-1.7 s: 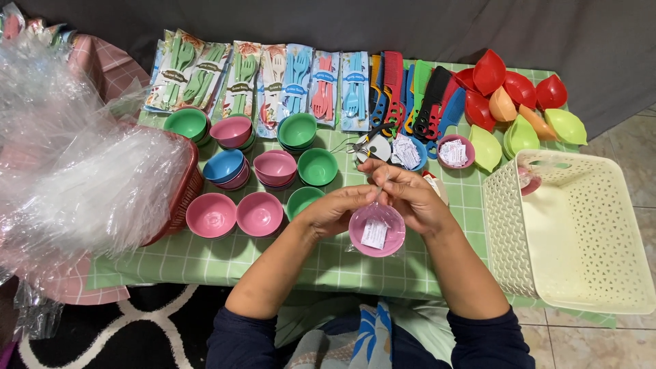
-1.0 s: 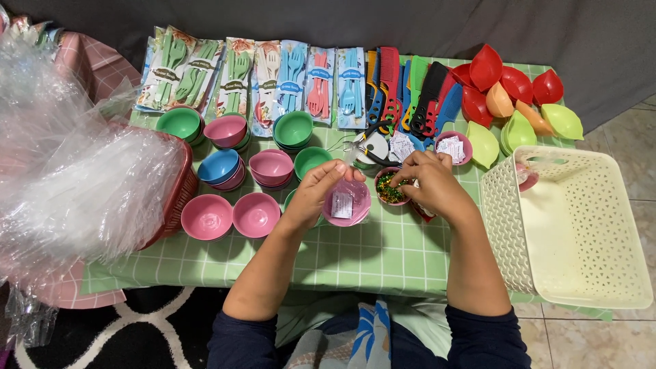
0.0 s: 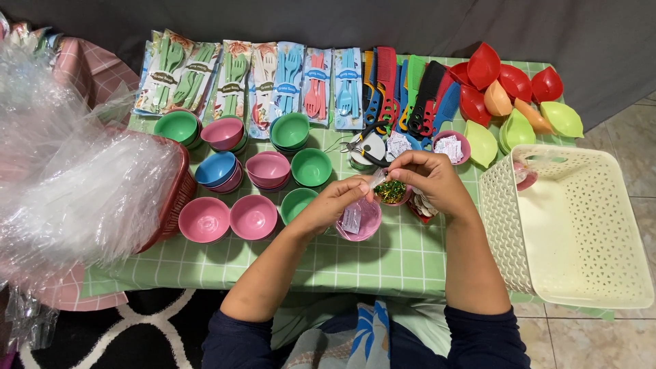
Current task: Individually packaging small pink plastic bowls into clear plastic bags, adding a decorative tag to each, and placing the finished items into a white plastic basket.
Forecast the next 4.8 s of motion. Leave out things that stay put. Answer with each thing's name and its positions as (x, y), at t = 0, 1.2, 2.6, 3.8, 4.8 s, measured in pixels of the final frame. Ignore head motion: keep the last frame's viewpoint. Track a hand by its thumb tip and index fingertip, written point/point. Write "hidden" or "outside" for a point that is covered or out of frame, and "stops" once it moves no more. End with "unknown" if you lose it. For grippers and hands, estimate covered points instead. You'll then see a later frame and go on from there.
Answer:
pink bowl with tag in clear bag: (359, 217) (373, 202) (381, 202) (383, 215) (392, 222)
small metallic twist tie: (387, 173) (397, 174) (391, 185) (376, 191) (376, 192)
left hand: (369, 188)/(374, 202) (379, 191)/(383, 202) (386, 201)/(384, 200) (373, 189)/(377, 195) (371, 202)/(376, 199)
right hand: (392, 174)/(389, 171) (403, 177)/(398, 177) (398, 175)/(390, 174) (383, 195)/(386, 195) (373, 195)/(373, 190)

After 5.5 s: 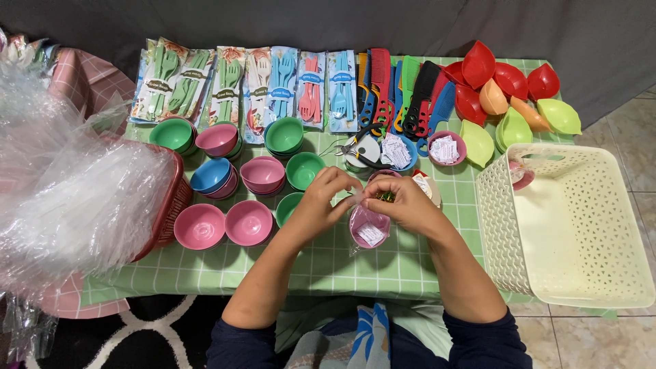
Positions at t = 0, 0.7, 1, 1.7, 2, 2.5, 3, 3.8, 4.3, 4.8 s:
pink bowl with tag in clear bag: (370, 224) (366, 213) (364, 214) (358, 216) (359, 215) (363, 218) (367, 214) (364, 216) (353, 207) (374, 209)
left hand: (359, 199)/(360, 189) (366, 194)/(364, 181) (365, 201)/(361, 185) (365, 196)/(362, 189) (373, 195)/(367, 190) (381, 204)/(369, 196) (379, 201)/(377, 181) (369, 196)/(366, 193) (346, 180)/(346, 185) (367, 206)/(370, 183)
right hand: (364, 206)/(362, 205) (369, 191)/(367, 188) (365, 194)/(366, 190) (366, 184)/(365, 182) (367, 183)/(370, 184) (365, 185)/(366, 186) (370, 179)/(371, 180) (368, 185)/(372, 184) (356, 209)/(364, 173) (384, 199)/(376, 188)

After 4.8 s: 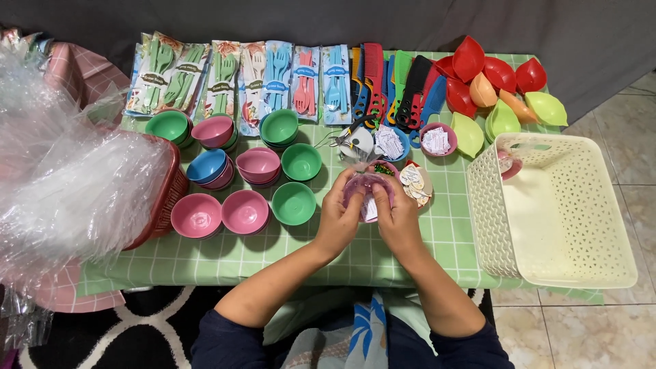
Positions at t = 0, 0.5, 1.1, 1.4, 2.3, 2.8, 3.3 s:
pink bowl with tag in clear bag: (368, 197) (371, 199) (376, 218) (385, 211) (510, 177) (509, 177) (512, 181)
left hand: (360, 193)/(364, 170) (363, 190)/(371, 174) (366, 172)/(384, 184) (370, 183)/(402, 181) (286, 218)/(295, 212) (290, 217)/(298, 212) (285, 219)/(293, 214)
right hand: (377, 185)/(369, 175) (378, 185)/(374, 178) (394, 207)/(385, 193) (407, 206)/(403, 201) (529, 186)/(532, 186) (522, 186)/(525, 180) (557, 188)/(570, 176)

